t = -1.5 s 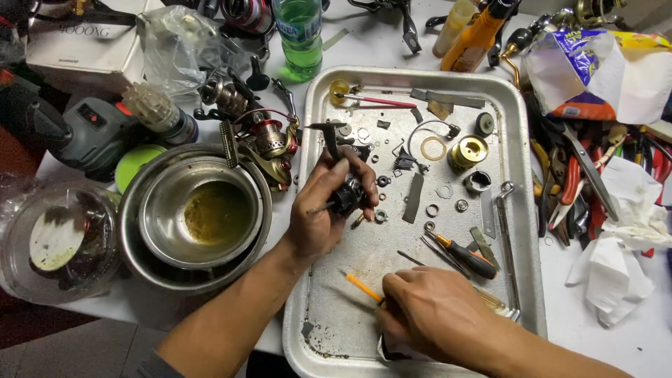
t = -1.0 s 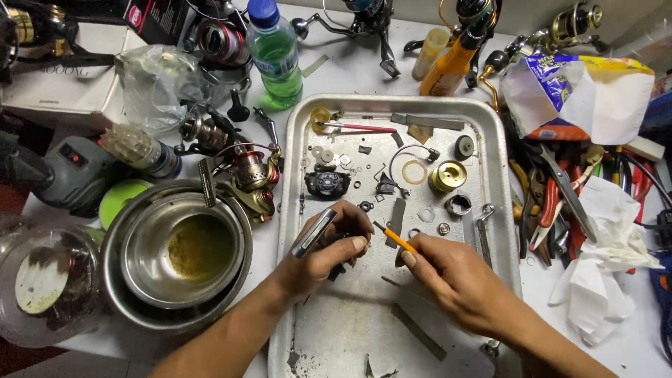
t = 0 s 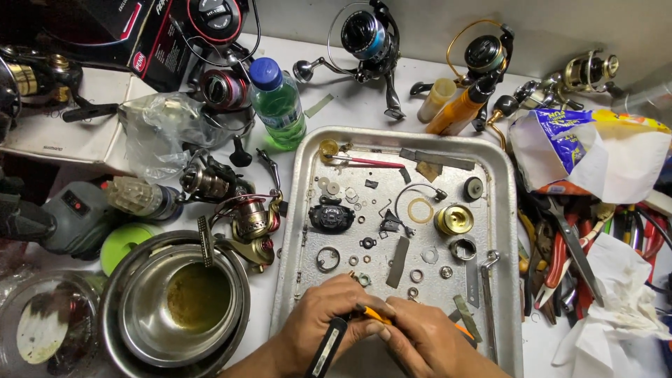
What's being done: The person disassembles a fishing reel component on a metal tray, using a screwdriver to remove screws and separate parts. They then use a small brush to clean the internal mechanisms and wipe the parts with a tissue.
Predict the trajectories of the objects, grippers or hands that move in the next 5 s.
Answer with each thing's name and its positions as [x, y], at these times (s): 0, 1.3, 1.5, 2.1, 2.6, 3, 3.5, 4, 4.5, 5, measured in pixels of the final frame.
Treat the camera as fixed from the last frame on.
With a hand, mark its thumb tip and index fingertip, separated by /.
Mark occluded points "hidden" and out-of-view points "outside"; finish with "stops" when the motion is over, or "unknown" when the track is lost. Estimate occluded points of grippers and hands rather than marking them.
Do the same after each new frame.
black fishing reel body: [341, 323] [340, 327] [347, 342] [353, 367] [344, 347] [348, 348] [318, 315] [325, 334] outside [340, 362]
yellow screwdriver with orange shaft: [397, 327] [419, 311] [416, 323] [411, 348] [436, 335] [436, 346] [454, 313] [459, 350] [421, 326] [422, 287]
left hand: [385, 327]/[390, 312] [379, 322]/[379, 309] [383, 334]/[384, 317] [378, 338]/[366, 346] [373, 335]/[371, 319] [370, 326]/[370, 325] [356, 313]/[365, 295] [314, 317]/[342, 288] [366, 337]/outside [306, 356]/[393, 279]
right hand: [381, 331]/[369, 317] [423, 327]/[417, 304] [416, 341]/[411, 315] [403, 359]/[404, 348] [439, 354]/[445, 337] [432, 363]/[435, 347] [467, 348]/[459, 307] outside/[471, 341] [398, 354]/[398, 305] [409, 305]/[413, 300]

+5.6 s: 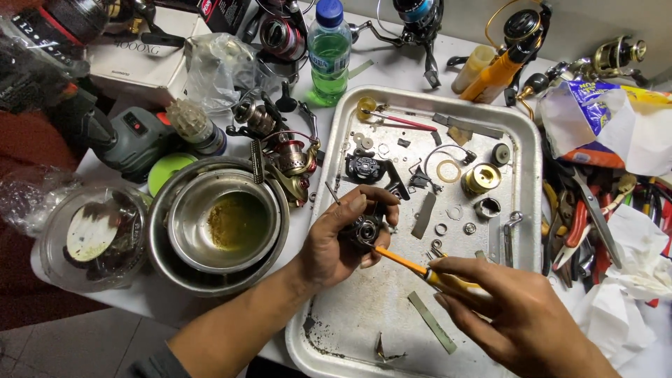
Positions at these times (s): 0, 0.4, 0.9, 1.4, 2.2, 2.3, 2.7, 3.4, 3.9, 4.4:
black fishing reel body: [366, 228] [366, 230] [358, 225] [360, 230] [357, 232] [356, 230] [359, 227] [352, 225] [349, 223] [337, 224]
yellow screwdriver with orange shaft: [433, 277] [428, 278] [425, 273] [413, 274] [408, 274] [421, 283] [424, 276] [420, 278] [418, 276] [412, 265]
left hand: [363, 201]/[391, 203] [381, 222]/[395, 219] [388, 222]/[387, 221] [396, 228]/[381, 241] [387, 221]/[374, 240] [387, 219]/[377, 239] [395, 230]/[379, 237] [386, 219]/[376, 232] [378, 214]/[366, 231] [370, 214]/[362, 226]
right hand: [442, 306]/[433, 269] [438, 305]/[429, 275] [442, 295]/[425, 266] [416, 297]/[399, 269] [416, 290]/[399, 263] [432, 292]/[395, 267] [435, 292]/[409, 267] [444, 304]/[418, 263] [420, 280]/[394, 257] [434, 274]/[403, 280]

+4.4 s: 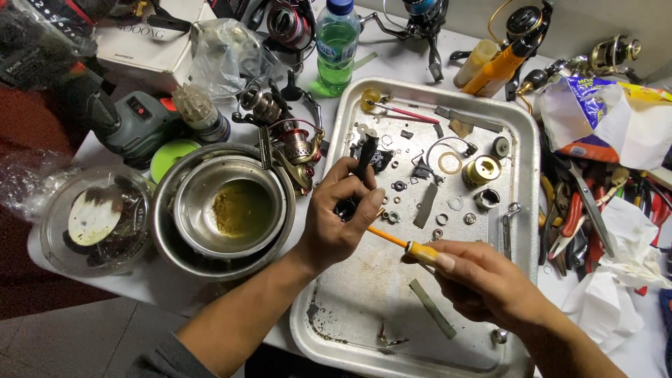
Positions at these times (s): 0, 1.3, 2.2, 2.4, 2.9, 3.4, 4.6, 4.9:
black fishing reel body: [346, 207] [367, 207] [373, 210] [372, 212] [370, 209] [367, 209] [373, 216] [378, 218]
yellow screwdriver with orange shaft: [417, 250] [432, 242] [440, 242] [440, 245] [445, 232] [470, 216] [468, 234] [461, 237]
left hand: [379, 197]/[371, 210] [355, 195]/[380, 212] [350, 187]/[384, 215] [349, 191]/[384, 214] [342, 179]/[384, 211] [387, 200]/[386, 210] [359, 195]/[399, 204] [360, 214]/[400, 208]
right hand: [438, 258]/[407, 265] [465, 273]/[481, 233] [473, 267]/[487, 232] [478, 281]/[483, 236] [480, 251]/[482, 223] [516, 217]/[498, 208] [522, 237]/[511, 227] [510, 246]/[501, 231]

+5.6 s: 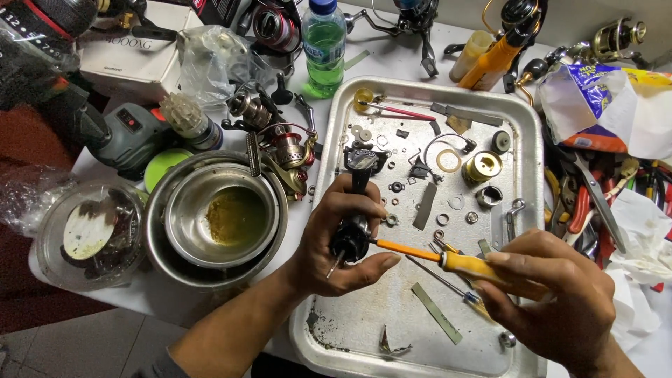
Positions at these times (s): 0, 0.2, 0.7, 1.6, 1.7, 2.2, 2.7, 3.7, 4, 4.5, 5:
black fishing reel body: [352, 233] [352, 233] [357, 235] [349, 229] [349, 227] [348, 228] [350, 228] [341, 207] stops
yellow screwdriver with orange shaft: [450, 261] [449, 264] [443, 265] [437, 257] [436, 256] [439, 251] [442, 251] [443, 252] [433, 255] [423, 255] [411, 260]
left hand: [395, 258]/[377, 211] [398, 260]/[372, 196] [405, 263]/[398, 200] [394, 245]/[382, 233] [395, 244]/[390, 209] [396, 245]/[388, 206] [397, 247]/[392, 208] [331, 176]/[360, 191] [338, 181]/[365, 196] [360, 202]/[370, 213] [360, 205]/[363, 217]
right hand: [477, 283]/[503, 257] [476, 289]/[483, 264] [461, 287]/[446, 253] [499, 277]/[460, 240] [493, 265]/[461, 252] [492, 276]/[493, 237] [495, 283]/[514, 243] [482, 276]/[481, 251] [470, 277]/[468, 251] [455, 277]/[459, 253] [426, 289]/[409, 249]

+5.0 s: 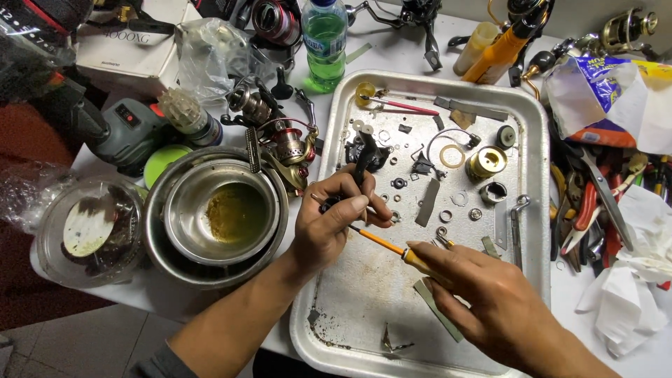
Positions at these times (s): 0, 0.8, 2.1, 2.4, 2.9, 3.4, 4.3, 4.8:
left hand: [361, 202]/[364, 214] [367, 207]/[363, 218] [360, 193]/[359, 205] [360, 191]/[358, 205] [362, 189]/[360, 203] stops
right hand: [429, 288]/[411, 246] [452, 263]/[411, 246] [467, 268]/[454, 240] [448, 277]/[458, 247] [456, 287]/[453, 247] [462, 279]/[457, 246] [455, 269]/[455, 241] [445, 273]/[469, 245]

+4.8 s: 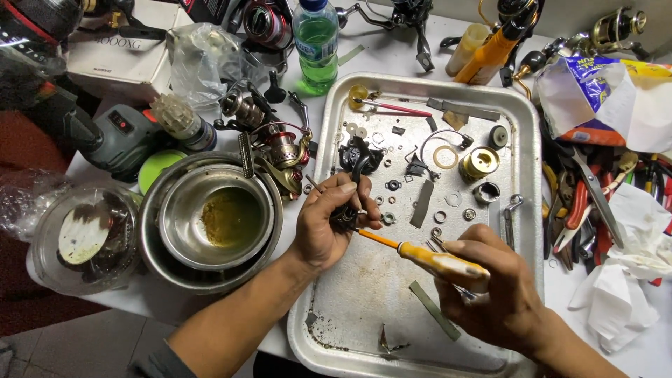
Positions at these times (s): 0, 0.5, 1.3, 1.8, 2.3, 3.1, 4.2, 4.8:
left hand: [353, 189]/[354, 202] [353, 191]/[353, 204] [353, 192]/[355, 207] [351, 190]/[354, 204] [352, 188]/[361, 194] [328, 175]/[355, 202] [339, 176]/[358, 203] [340, 177]/[359, 205]
right hand: [438, 275]/[460, 249] [450, 294]/[462, 242] [439, 284]/[449, 249] [438, 284]/[449, 243] [439, 287]/[454, 250] [444, 285]/[461, 246] [447, 278]/[467, 243] [473, 270]/[453, 236]

